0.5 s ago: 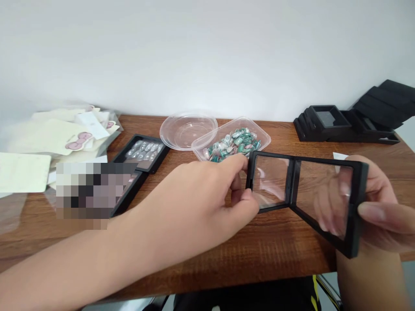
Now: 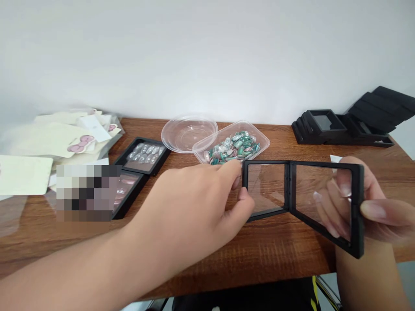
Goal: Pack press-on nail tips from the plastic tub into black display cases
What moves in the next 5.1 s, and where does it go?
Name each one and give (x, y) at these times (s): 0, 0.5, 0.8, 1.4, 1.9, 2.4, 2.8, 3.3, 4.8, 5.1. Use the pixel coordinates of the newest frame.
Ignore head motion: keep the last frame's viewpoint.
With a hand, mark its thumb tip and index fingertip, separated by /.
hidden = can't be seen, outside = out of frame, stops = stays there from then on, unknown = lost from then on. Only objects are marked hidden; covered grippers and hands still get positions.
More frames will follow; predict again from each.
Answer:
black hinged display case with clear windows: (295, 195) (299, 221) (287, 186) (277, 174) (283, 174) (283, 188) (275, 196) (279, 204) (285, 205) (285, 205)
left hand: (239, 188)/(228, 195) (271, 214)/(267, 201) (274, 245)/(284, 214) (274, 237)/(281, 198) (267, 198)/(275, 191) (267, 198)/(284, 190) (261, 193)/(286, 174) (275, 230)/(281, 195) (279, 228)/(282, 189) (277, 230)/(281, 191)
right hand: (364, 201)/(348, 199) (335, 219)/(331, 212) (302, 177)/(309, 176) (287, 171)/(290, 179) (302, 172)/(300, 164) (294, 197)/(301, 187) (286, 208)/(302, 226) (290, 215)/(304, 236) (318, 214)/(327, 233) (249, 142)/(246, 136)

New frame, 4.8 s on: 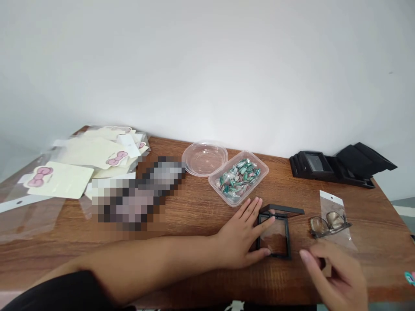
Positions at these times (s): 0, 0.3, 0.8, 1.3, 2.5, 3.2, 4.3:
green press-on nail tip: hidden hidden hidden hidden (296, 253) (267, 266) hidden
left hand: (269, 254)/(275, 217) (267, 256)/(274, 219) (268, 257)/(273, 220) (269, 258)/(274, 220) (269, 262)/(272, 220) (270, 283)/(276, 271) (269, 269)/(279, 263)
right hand: (299, 246)/(305, 263) (252, 178)/(251, 171) (250, 179)/(247, 176) (247, 173)/(245, 176) (294, 253)/(286, 257) (261, 274)/(265, 280) (268, 269)/(264, 275)

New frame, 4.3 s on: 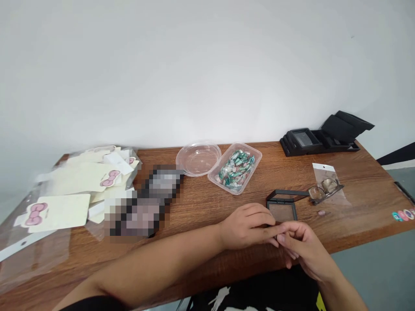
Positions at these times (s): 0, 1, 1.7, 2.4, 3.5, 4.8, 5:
green press-on nail tip: hidden (308, 272) outside hidden hidden (301, 293) (301, 285)
left hand: (277, 236)/(285, 229) (299, 263)/(313, 245) (236, 182)/(233, 171) (262, 195)/(262, 174) (271, 222)/(278, 218) (298, 285)/(302, 260) (296, 276)/(305, 259)
right hand: (276, 235)/(274, 242) (298, 260)/(289, 246) (318, 263)/(309, 249) unknown

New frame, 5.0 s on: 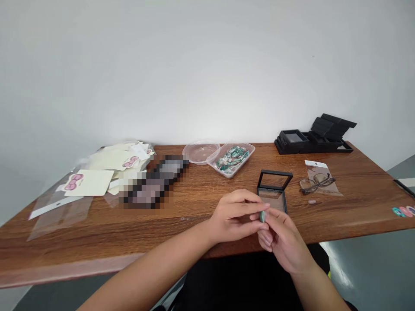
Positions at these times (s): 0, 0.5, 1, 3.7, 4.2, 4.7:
green press-on nail tip: (263, 217) (262, 195) (267, 192) (261, 192) stops
green press-on nail tip: hidden hidden hidden hidden (235, 136) (242, 124)
left hand: (267, 227)/(274, 208) (264, 200)/(264, 191) (264, 199)/(264, 188) unknown
right hand: (263, 212)/(254, 225) (301, 191)/(295, 193) (292, 198)/(287, 199) (234, 156)/(235, 158) (234, 136)/(240, 140) (231, 120)/(250, 132)

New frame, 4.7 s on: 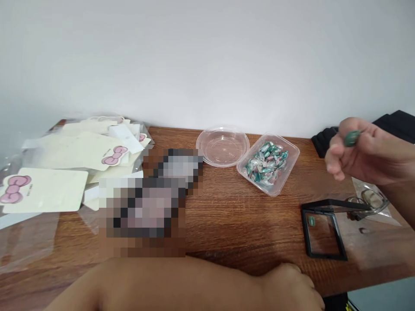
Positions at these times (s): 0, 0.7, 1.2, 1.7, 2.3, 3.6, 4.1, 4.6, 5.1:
green press-on nail tip: (352, 138) (393, 256) (347, 227) (322, 211) (323, 213) (315, 212) stops
right hand: (356, 136)/(342, 147) (397, 259)/(393, 256) (331, 226)/(320, 223) (329, 220)/(324, 213) (327, 216)/(326, 219) (319, 211)/(316, 213) (316, 215)/(312, 214) (325, 216)/(318, 216) (322, 218)/(313, 218)

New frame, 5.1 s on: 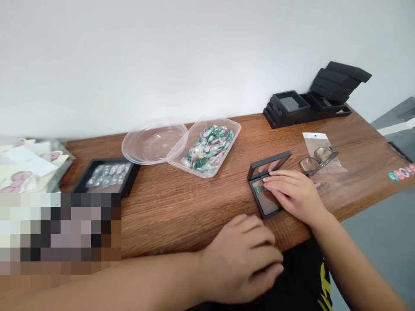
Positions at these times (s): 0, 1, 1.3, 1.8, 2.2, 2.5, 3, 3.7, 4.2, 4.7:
left hand: (282, 269)/(277, 260) (271, 240)/(271, 211) (268, 235)/(272, 216) (270, 243)/(273, 217) (272, 244)/(272, 217) (273, 246)/(272, 215) (273, 247)/(272, 218) (271, 249)/(277, 220) unknown
right hand: (272, 186)/(263, 189) (266, 191)/(263, 188) (265, 191)/(262, 191) (271, 183)/(264, 182) (217, 137)/(212, 134) (216, 139)/(214, 139) (212, 134)/(216, 135) unknown

